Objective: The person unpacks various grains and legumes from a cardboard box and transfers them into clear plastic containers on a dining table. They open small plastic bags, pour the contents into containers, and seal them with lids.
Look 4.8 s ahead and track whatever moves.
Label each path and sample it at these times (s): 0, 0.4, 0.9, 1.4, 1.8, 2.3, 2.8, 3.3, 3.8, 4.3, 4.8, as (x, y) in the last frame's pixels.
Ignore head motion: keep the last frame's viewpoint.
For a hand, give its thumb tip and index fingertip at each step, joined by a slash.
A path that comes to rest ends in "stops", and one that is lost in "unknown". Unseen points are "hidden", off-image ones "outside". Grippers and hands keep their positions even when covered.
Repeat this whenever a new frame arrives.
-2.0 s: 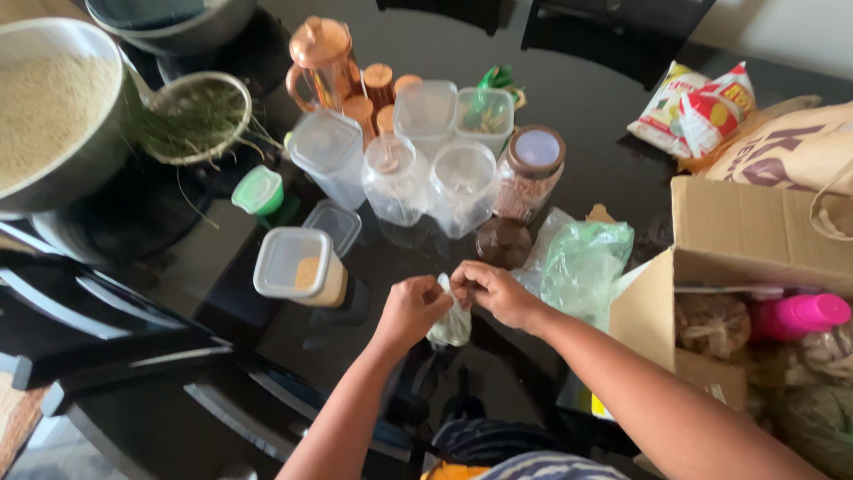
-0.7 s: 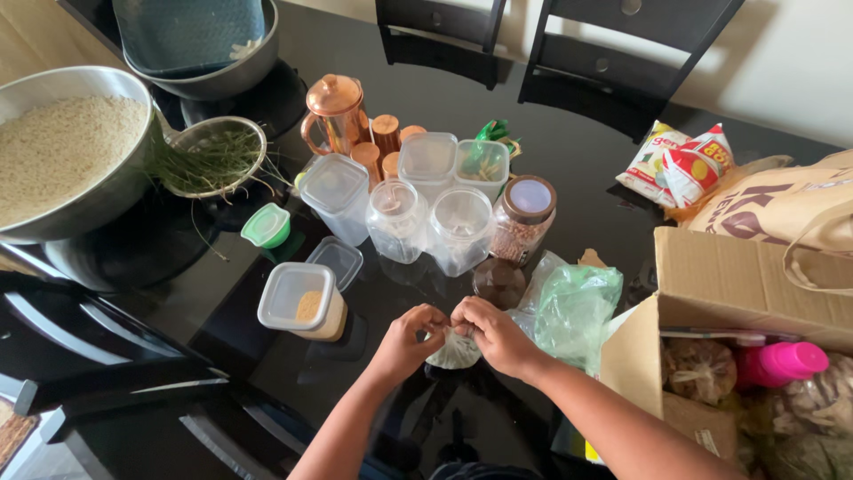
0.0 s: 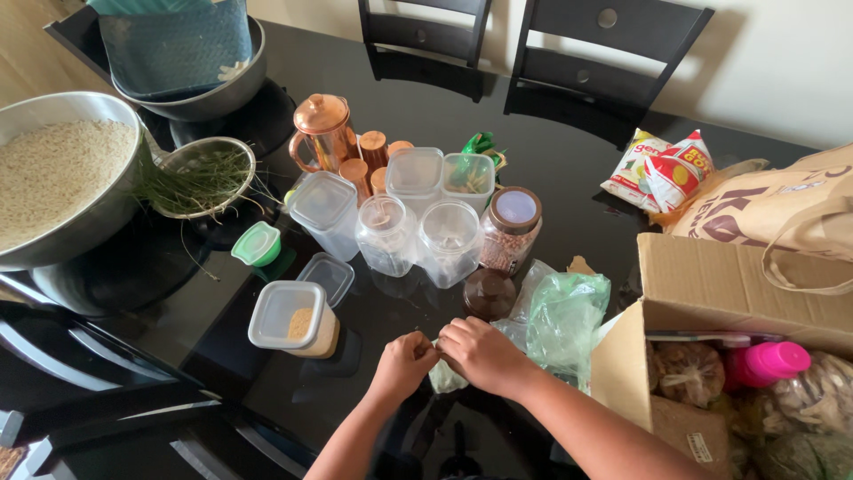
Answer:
small clear plastic bag of green mung beans: (446, 376) (449, 381) (447, 367) (444, 364) (443, 364) (439, 352) (445, 349) (452, 338) (441, 364) (441, 362) (430, 361)
left hand: (434, 353)/(424, 357) (437, 354)/(427, 355) (433, 342)/(429, 338) (438, 350)/(429, 339) (431, 345)/(429, 337) (423, 332)/(429, 335) (429, 337)/(431, 338) (420, 341)/(427, 332) (413, 342)/(418, 342) (414, 353)/(415, 353) (396, 355)/(412, 341)
right hand: (448, 357)/(445, 347) (451, 363)/(449, 351) (452, 346)/(455, 337) (447, 344)/(449, 335) (444, 343)/(442, 337) (441, 341)/(434, 327) (446, 329)/(447, 328) (457, 319)/(459, 317) (473, 318)/(472, 317) (477, 326)/(481, 320) (453, 339)/(454, 335)

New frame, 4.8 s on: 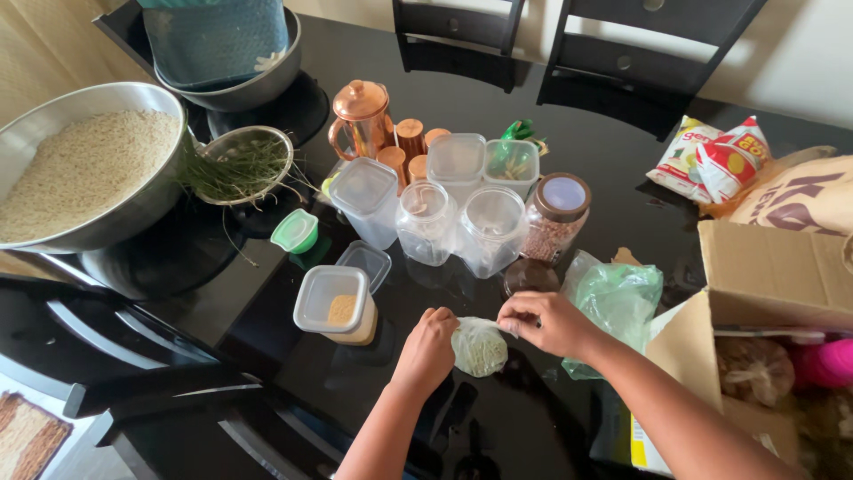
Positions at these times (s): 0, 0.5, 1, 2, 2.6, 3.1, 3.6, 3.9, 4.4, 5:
small clear plastic bag of green mung beans: (478, 348) (481, 349) (486, 348) (489, 340) (472, 325) (463, 328) (466, 320) stops
clear wide-mouth plastic jar: (490, 231) (490, 231) (490, 231) (490, 231) (490, 231) (490, 231) (490, 231) (490, 231) (490, 231) (481, 250)
left hand: (443, 341)/(458, 327) (452, 337)/(475, 312) (455, 335)/(474, 313) (471, 338)/(478, 294) (425, 320)/(436, 307) (435, 360)/(439, 307) (443, 343)/(447, 323) (437, 336)/(438, 335) (432, 328)/(429, 334) (429, 332)/(428, 338)
right hand: (504, 326)/(504, 322) (503, 354)/(472, 318) (507, 355)/(494, 335) (509, 336)/(507, 325) (530, 296)/(531, 292) (550, 289)/(548, 284) (532, 272)/(528, 241) (523, 202)/(513, 172) (527, 190)/(516, 173) (491, 272)/(491, 265)

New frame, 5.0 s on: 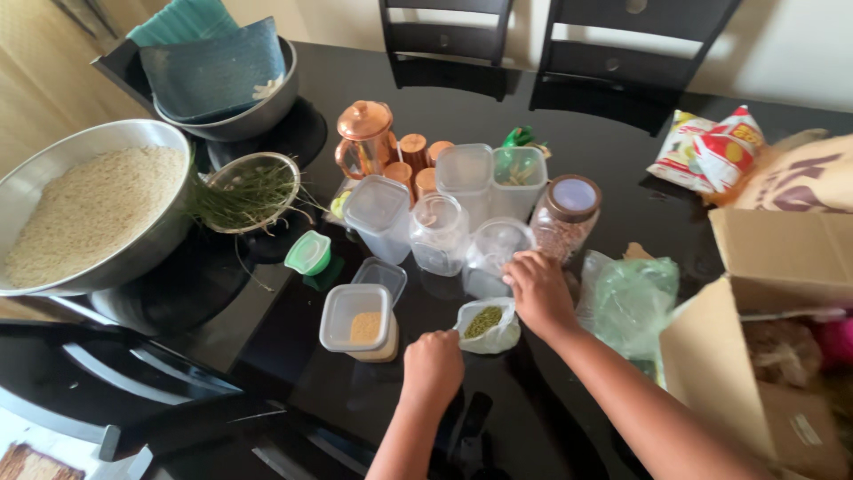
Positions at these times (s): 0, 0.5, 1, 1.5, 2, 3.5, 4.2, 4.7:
small clear plastic bag of green mung beans: (488, 327) (483, 366) (484, 370) (482, 375) (490, 385) (461, 319) (484, 314) (492, 310)
clear wide-mouth plastic jar: (497, 259) (526, 327) (594, 376) stops
left hand: (452, 344)/(452, 350) (452, 350)/(450, 352) (455, 366)/(459, 358) (460, 358)/(467, 345) (462, 340)/(476, 335) (416, 316)/(436, 315) (431, 313)/(460, 297) (428, 311)/(446, 303)
right hand: (508, 279)/(507, 272) (547, 342)/(528, 332) (532, 371)/(521, 348) (503, 397)/(498, 378) (503, 384)/(505, 377) (462, 301)/(467, 291) (506, 252)/(500, 254) (530, 256)/(524, 258)

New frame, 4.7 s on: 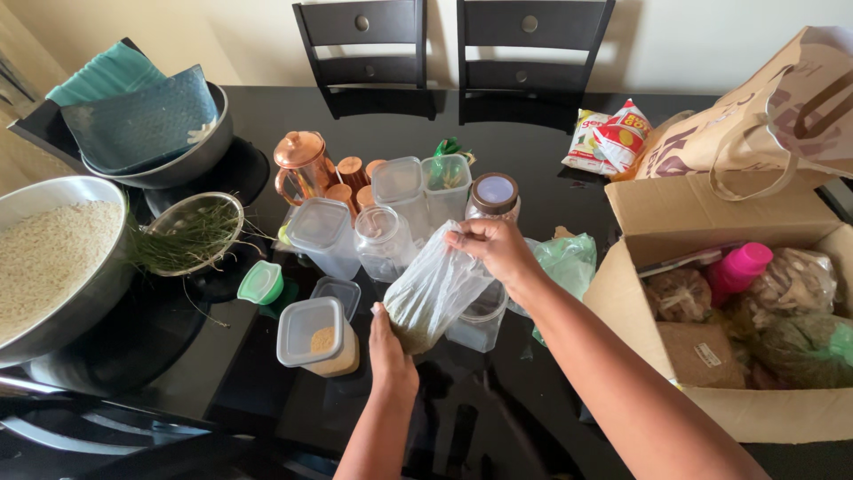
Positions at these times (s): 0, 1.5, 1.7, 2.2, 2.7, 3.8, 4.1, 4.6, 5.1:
small clear plastic bag of green mung beans: (429, 296) (433, 297) (429, 298) (426, 292) (425, 291) (412, 290) (410, 286) (417, 292) (417, 290)
left hand: (374, 308)/(393, 300) (377, 295)/(393, 296) (372, 296)/(388, 295) (368, 290)/(381, 287) (366, 290)/(381, 286) (349, 301)/(371, 289) (350, 296)/(367, 284) (364, 311)/(388, 299) (377, 312)/(398, 293)
right hand: (448, 239)/(445, 243) (490, 255)/(484, 256) (488, 253)/(483, 255) (487, 246)/(481, 248) (488, 247)/(483, 253) (447, 239)/(442, 245) (464, 235)/(457, 239) (448, 243)/(443, 246) (432, 247)/(426, 251)

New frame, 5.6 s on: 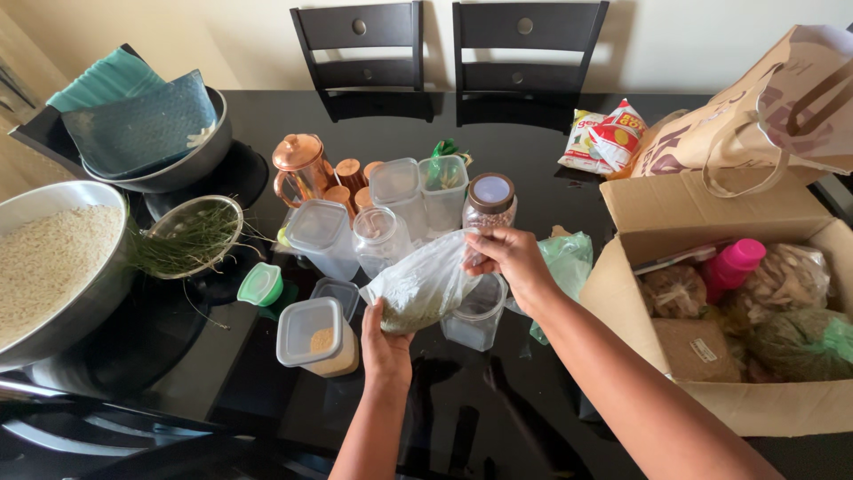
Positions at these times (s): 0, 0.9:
right hand: (473, 237)/(466, 244) (493, 246)/(489, 252)

